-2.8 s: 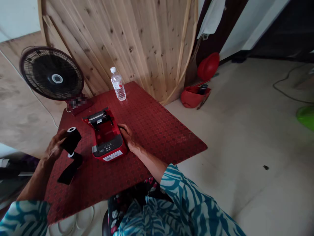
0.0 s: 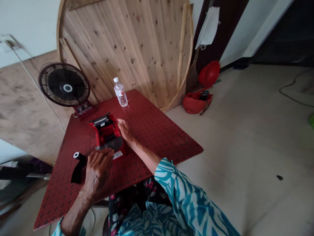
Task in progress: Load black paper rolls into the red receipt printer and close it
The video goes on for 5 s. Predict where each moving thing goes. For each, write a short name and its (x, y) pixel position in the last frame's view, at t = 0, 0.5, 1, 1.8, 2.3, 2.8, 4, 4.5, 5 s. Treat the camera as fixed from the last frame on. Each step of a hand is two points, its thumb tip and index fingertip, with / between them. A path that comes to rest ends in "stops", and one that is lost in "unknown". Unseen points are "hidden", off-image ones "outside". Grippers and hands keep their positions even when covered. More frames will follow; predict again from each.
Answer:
black paper roll with white core: (109, 138) (109, 138) (109, 138) (109, 138) (109, 138) (109, 138) (104, 136) (91, 144) (90, 142)
left hand: (111, 158)/(115, 152) (111, 159)/(115, 152) (104, 153)/(99, 143) (98, 147)/(98, 143) (100, 148)/(99, 141) (99, 147)/(96, 140) (100, 136)/(99, 127) (93, 141)/(89, 140) (79, 157)/(78, 152)
right hand: (118, 124)/(116, 120) (116, 124)/(117, 128) (118, 131)/(116, 126) (121, 131)/(119, 129) stops

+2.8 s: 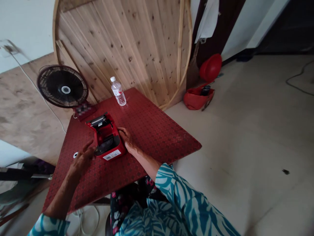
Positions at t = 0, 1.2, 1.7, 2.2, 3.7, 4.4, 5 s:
black paper roll with white core: (107, 139) (101, 136) (89, 144) stops
black paper roll with white core: (78, 157) (78, 157) (78, 157) (80, 157) (105, 138) stops
left hand: (97, 147)/(95, 140) (97, 136)/(97, 127) (92, 141)/(88, 140) (78, 157)/(79, 152) (107, 138)/(111, 137) (107, 143)/(108, 142) (109, 152)/(112, 148)
right hand: (120, 131)/(117, 129) (119, 131)/(116, 129) (120, 132)/(117, 129) (120, 132)/(117, 129) (120, 131)/(116, 129) (120, 132)/(116, 129) (115, 121)/(113, 118)

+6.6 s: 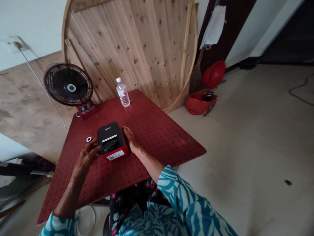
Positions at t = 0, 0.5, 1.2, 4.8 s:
left hand: (100, 146)/(98, 139) (102, 146)/(104, 138) (96, 156)/(98, 149) unknown
right hand: (123, 128)/(120, 126) (123, 130)/(120, 128) (124, 130)/(120, 128) (127, 131)/(126, 132)

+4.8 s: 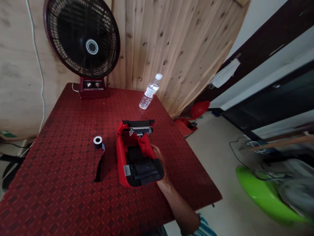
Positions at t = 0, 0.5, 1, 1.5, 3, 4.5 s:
right hand: (154, 148)/(147, 146) (153, 148)/(146, 145) (157, 151)/(148, 146) (162, 141)/(154, 135) (165, 156)/(158, 157) (170, 149)/(163, 138)

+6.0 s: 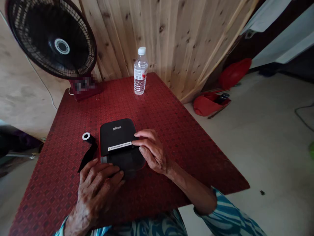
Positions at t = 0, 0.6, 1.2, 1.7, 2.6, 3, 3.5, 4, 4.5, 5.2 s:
black paper roll with white core: hidden hidden hidden (120, 146) (121, 144) (118, 142) (117, 142) (80, 127) (82, 121) (88, 122)
left hand: (118, 177)/(123, 175) (118, 187)/(108, 152) (105, 158)/(101, 143) (106, 157)/(103, 139) (114, 141)/(119, 135) (118, 137)/(122, 137) (117, 142)/(122, 138) (79, 133)/(77, 121) (82, 122)/(76, 118) (90, 142)/(85, 138)
right hand: (141, 147)/(132, 144) (144, 152)/(132, 146) (146, 150)/(136, 136) (147, 148)/(138, 133) (147, 147)/(137, 139) (147, 146)/(137, 139) (146, 145)/(137, 139) (145, 144)/(136, 138) (144, 142)/(135, 136) (143, 141)/(135, 136)

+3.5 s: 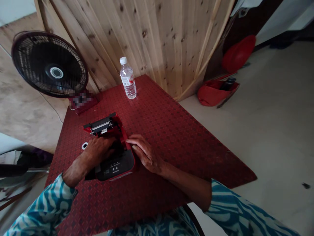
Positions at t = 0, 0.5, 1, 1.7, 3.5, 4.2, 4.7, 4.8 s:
black paper roll with white core: (86, 147) (86, 147) (86, 147) (86, 149) (87, 151) (97, 151) (86, 159) (94, 155)
black paper roll with white core: (111, 148) (74, 139) (81, 133) (84, 134) stops
left hand: (112, 148)/(117, 144) (75, 145)/(73, 134) (82, 134)/(77, 131) (89, 152)/(86, 148) (92, 154)/(87, 137) (96, 145)/(99, 137) (87, 150)/(100, 144) (96, 150)/(103, 142)

